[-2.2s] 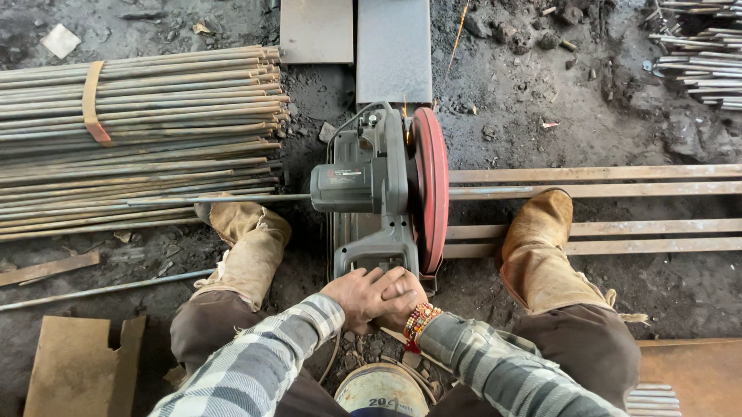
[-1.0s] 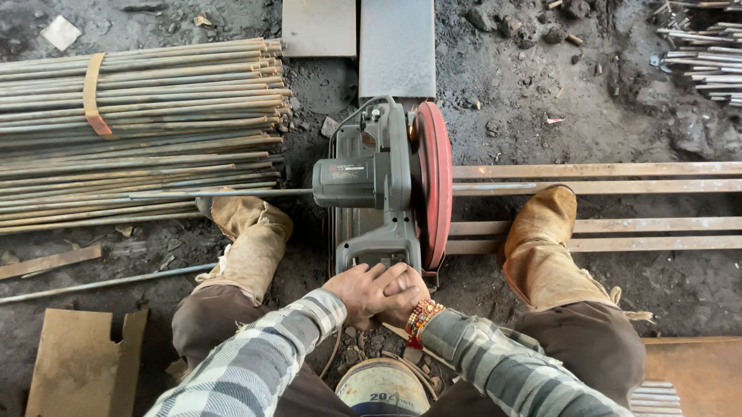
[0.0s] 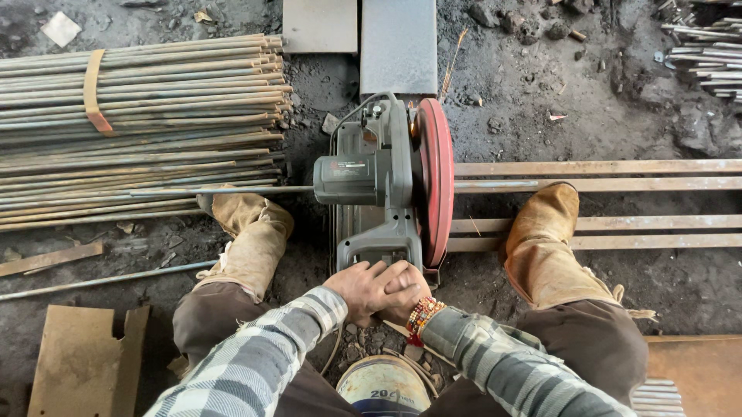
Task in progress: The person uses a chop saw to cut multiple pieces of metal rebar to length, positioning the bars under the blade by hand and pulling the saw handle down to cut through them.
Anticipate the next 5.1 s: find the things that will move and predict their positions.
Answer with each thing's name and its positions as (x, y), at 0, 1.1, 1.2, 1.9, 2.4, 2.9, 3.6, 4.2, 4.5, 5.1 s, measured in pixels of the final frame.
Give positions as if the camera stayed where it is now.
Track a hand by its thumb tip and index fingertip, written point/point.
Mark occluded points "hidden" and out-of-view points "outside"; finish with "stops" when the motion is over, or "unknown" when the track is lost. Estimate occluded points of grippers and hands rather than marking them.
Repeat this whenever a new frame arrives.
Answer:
chop saw with red blade guard: (391, 186) (389, 185) (389, 185) (394, 186) (403, 189) (394, 175) (410, 159) stops
short steel rod piece: (487, 183) (487, 183) (487, 183) (487, 183) (487, 183) (487, 183) (487, 183) (476, 204) (471, 215) (619, 173)
left hand: (366, 326)/(421, 293) (365, 325)/(420, 292) (364, 324)/(420, 292) (379, 316)/(418, 296) (390, 274)/(409, 252) (366, 314)/(341, 274) (373, 319)/(362, 278) (363, 335)/(349, 299) (358, 329)/(345, 302) (388, 293)/(377, 276)
right hand: (375, 301)/(382, 292) (374, 301)/(382, 292) (374, 301)/(383, 292) (380, 300)/(380, 292) (388, 285)/(387, 243) (403, 206)/(441, 159) (497, 234)/(502, 233) (473, 205)/(472, 198) (464, 210)/(463, 204) (664, 189)/(679, 188)

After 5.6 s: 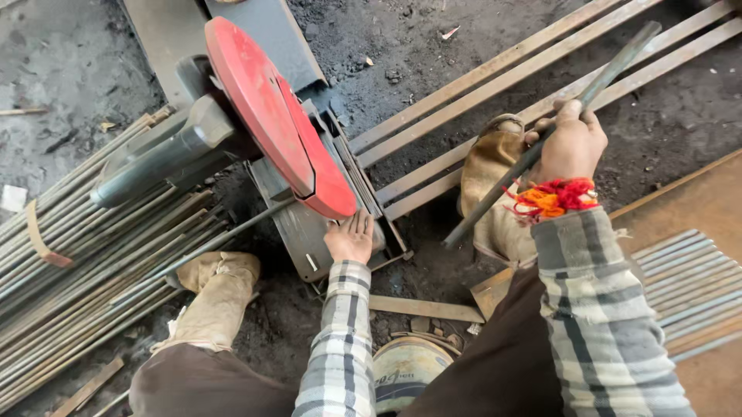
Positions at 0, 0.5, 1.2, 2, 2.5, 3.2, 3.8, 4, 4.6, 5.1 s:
chop saw with red blade guard: (264, 151) (264, 151) (264, 151) (264, 151) (267, 162) (264, 155) (273, 152) (276, 157) (274, 163) (281, 166)
short steel rod piece: (552, 132) (517, 127) (516, 138) (510, 140) (510, 139) (513, 139) (422, 233) (412, 237) (407, 248) (404, 240)
left hand: (328, 219)/(352, 211) (322, 217)/(343, 212) (306, 215)/(294, 204) (327, 223)/(350, 215) (313, 221)/(331, 215) (255, 142)/(269, 145) (221, 172)/(188, 157) (209, 170)/(194, 167) (214, 178)/(199, 165) (216, 179)/(199, 162)
right hand: (576, 98)/(558, 102) (528, 99)/(516, 102) (532, 110)/(519, 111) (522, 113)/(509, 113) (520, 113)/(507, 113) (522, 114)/(511, 112) (404, 188)/(402, 199) (383, 203)/(383, 218) (368, 212)/(366, 227) (363, 214)/(369, 215)

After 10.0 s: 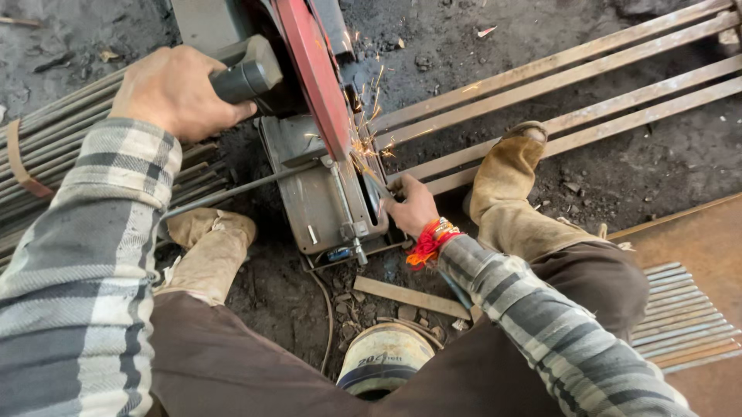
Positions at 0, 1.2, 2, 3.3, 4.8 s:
short steel rod piece: (416, 237) (405, 216) (399, 220) (399, 228) (403, 223)
right hand: (382, 198)/(392, 188) (386, 200)/(384, 181) (382, 199)/(380, 191) (381, 211)/(384, 203) (390, 199)/(393, 206)

